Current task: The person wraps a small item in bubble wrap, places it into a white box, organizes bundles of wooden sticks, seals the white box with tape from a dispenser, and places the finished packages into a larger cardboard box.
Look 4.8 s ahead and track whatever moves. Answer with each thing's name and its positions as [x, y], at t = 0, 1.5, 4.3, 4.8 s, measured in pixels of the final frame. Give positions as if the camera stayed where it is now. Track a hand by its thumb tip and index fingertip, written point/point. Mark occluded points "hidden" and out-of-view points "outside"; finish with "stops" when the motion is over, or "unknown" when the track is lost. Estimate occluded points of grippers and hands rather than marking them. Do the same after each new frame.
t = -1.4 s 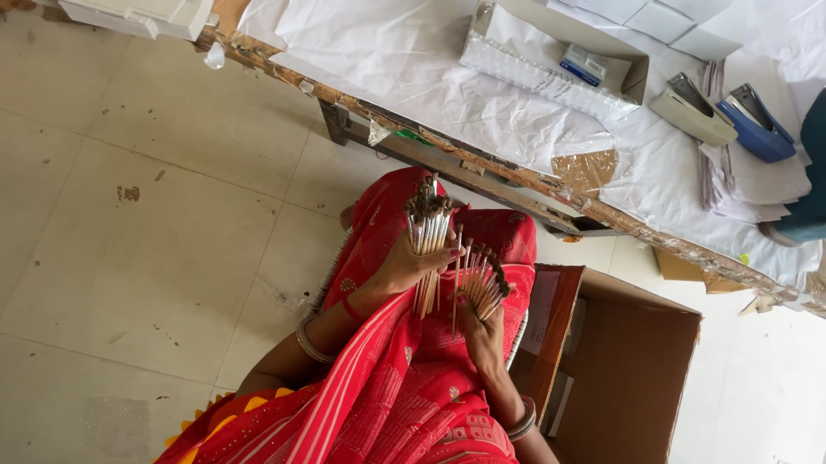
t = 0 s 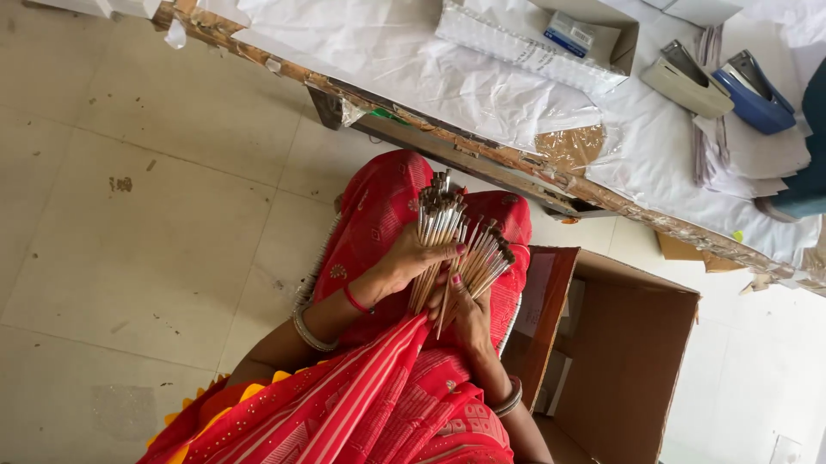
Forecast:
bundle of wooden paintbrushes: [435, 236] outside [501, 41] [501, 41]
small bunch of wooden paintbrushes: [478, 268] outside stops
left hand: [462, 252]/[461, 250] [377, 29]/[376, 13] outside outside
right hand: [458, 276]/[442, 278] [435, 94]/[447, 19] unknown

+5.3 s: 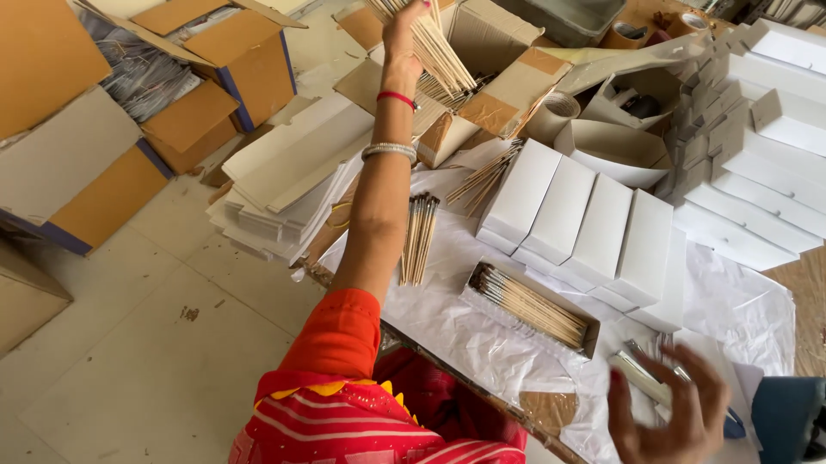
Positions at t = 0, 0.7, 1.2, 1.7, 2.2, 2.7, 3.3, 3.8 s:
large bundle of wooden paintbrushes: [429, 45] [429, 270] [429, 274] [383, 224] [383, 214] [376, 212] stops
fanned bunch of wooden paintbrushes: hidden hidden hidden hidden hidden [450, 206] outside outside
left hand: [426, 8]/[427, 9] [434, 320]/[413, 247] [423, 326]/[420, 247] [402, 248]/[381, 192] [339, 183]/[349, 173] [315, 178]/[335, 182] outside/[445, 451] [395, 421]/[425, 404]
right hand: [614, 374]/[645, 362] [383, 303]/[415, 262] [379, 308]/[430, 261] [384, 218]/[410, 220] [407, 214]/[435, 207] [426, 226]/[446, 205] outside outside

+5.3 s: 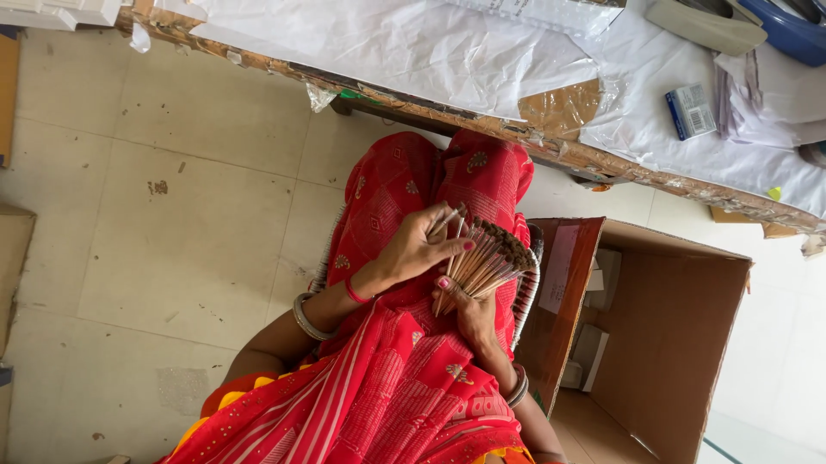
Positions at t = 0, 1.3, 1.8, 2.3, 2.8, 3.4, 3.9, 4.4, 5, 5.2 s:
fanned bunch of wooden paintbrushes: [484, 264] [484, 232] [502, 246] [495, 257] [489, 255] [497, 259] [498, 258] [497, 260] [495, 266] [498, 258]
bundle of wooden paintbrushes: hidden hidden [420, 192] [450, 222] [450, 218] [429, 234] [434, 232] [439, 236] [443, 232] [430, 230]
left hand: [464, 235]/[461, 226] outside [435, 199]/[428, 213] [462, 226]/[461, 230] [461, 214]/[463, 221] [451, 204]/[453, 223] [458, 206]/[459, 221] [472, 220]/[463, 238] [477, 235]/[470, 245] [458, 212]/[454, 229]
right hand: [444, 280]/[447, 269] [471, 267]/[465, 255] [466, 263]/[459, 258] [459, 274]/[453, 270] [453, 272]/[445, 270] [459, 275]/[448, 276] [462, 275]/[455, 268] [464, 275]/[452, 275] [459, 278]/[452, 269] [465, 276]/[456, 269]

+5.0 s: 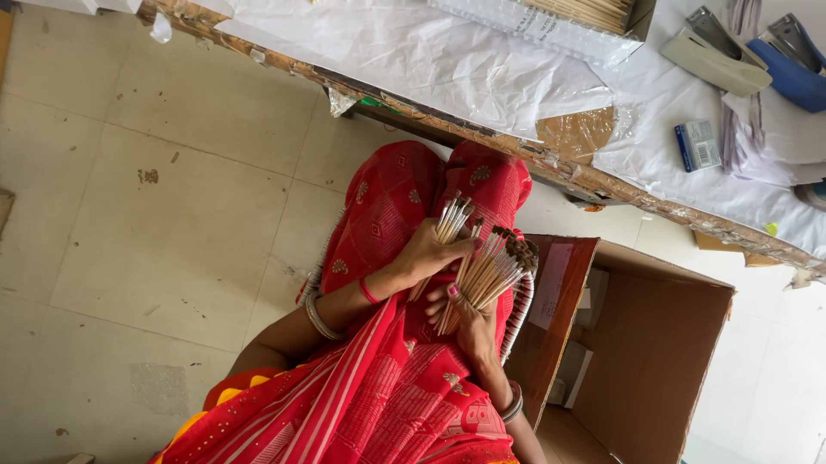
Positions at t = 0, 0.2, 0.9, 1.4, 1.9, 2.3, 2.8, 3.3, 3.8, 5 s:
fanned bunch of wooden paintbrushes: [490, 275] [494, 267] [489, 273] [492, 268] [494, 272] [585, 165] outside [486, 253] [496, 263] [509, 267]
bundle of wooden paintbrushes: [443, 238] [430, 235] [445, 241] [448, 241] [436, 239] [413, 258] [364, 245] [431, 244] [447, 246] [448, 245]
left hand: [476, 244]/[467, 252] [459, 219]/[453, 236] [477, 245]/[467, 247] [479, 242]/[473, 243] [469, 235]/[454, 230] [440, 243]/[423, 245] [384, 224]/[376, 230] [462, 234]/[455, 228] [479, 238]/[471, 228] [483, 240]/[481, 222]
right hand: [455, 285]/[448, 274] [461, 282]/[452, 275] [455, 282]/[447, 275] [456, 281]/[448, 273] [462, 287]/[453, 284] [518, 183]/[521, 188] outside [462, 273]/[451, 275] [470, 277]/[459, 275] [480, 281]/[461, 292]

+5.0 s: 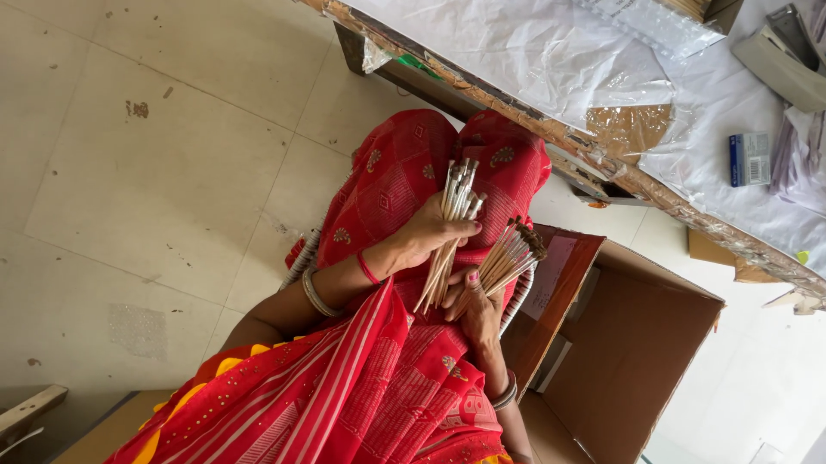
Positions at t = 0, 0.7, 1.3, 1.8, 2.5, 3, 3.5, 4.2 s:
fanned bunch of wooden paintbrushes: [505, 262] [501, 265] [503, 267] [498, 271] [504, 273] [499, 272] [499, 270] [480, 278]
bundle of wooden paintbrushes: [449, 232] [457, 238] [456, 240] [446, 235] [457, 250] [458, 252] [456, 246] [435, 246]
left hand: [486, 231]/[485, 213] [493, 239]/[486, 232] [483, 239]/[478, 235] [481, 238]/[477, 228] [488, 257]/[486, 248] [492, 261]/[491, 246] [487, 250]/[486, 240] [467, 240]/[466, 230]
right hand: [474, 272]/[453, 280] [474, 274]/[459, 268] [476, 274]/[459, 271] [474, 275]/[447, 288] [477, 285]/[438, 304] [474, 292]/[439, 307] [477, 289]/[441, 314] [478, 296]/[465, 277]

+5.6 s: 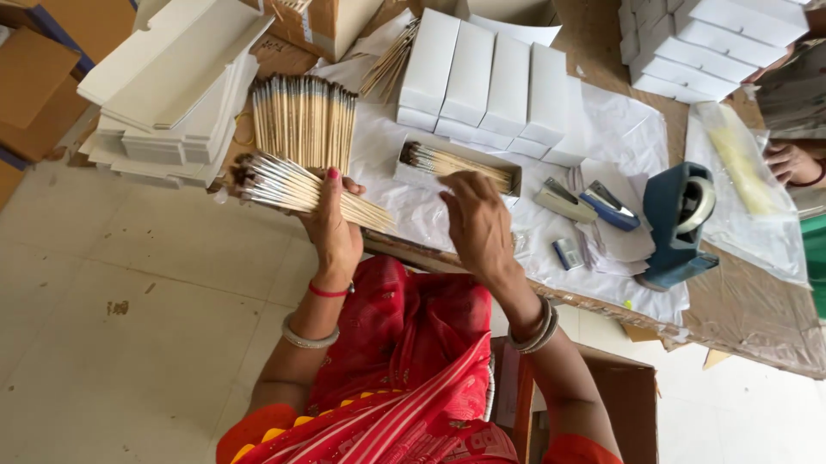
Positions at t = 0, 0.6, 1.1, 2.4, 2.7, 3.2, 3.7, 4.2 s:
bundle of wooden paintbrushes: [307, 192] [336, 153] [328, 166] [319, 150] [443, 129] [495, 176] [489, 182] [475, 200]
white paper slip: hidden hidden hidden [468, 219] [479, 206] [494, 211] [499, 208] hidden
left hand: [334, 175]/[334, 177] [370, 171]/[366, 162] [370, 175]/[361, 174] [368, 164]/[355, 155] [461, 170]/[464, 158] [484, 192]/[478, 174] [480, 201]/[475, 180] [459, 206]/[463, 184]
right hand: [441, 204]/[437, 187] [484, 231]/[482, 222] [637, 234]/[635, 234] [499, 196]/[503, 192] [506, 193]/[510, 198] [520, 193]/[521, 191] [521, 197]/[532, 191] [476, 226]/[494, 174]

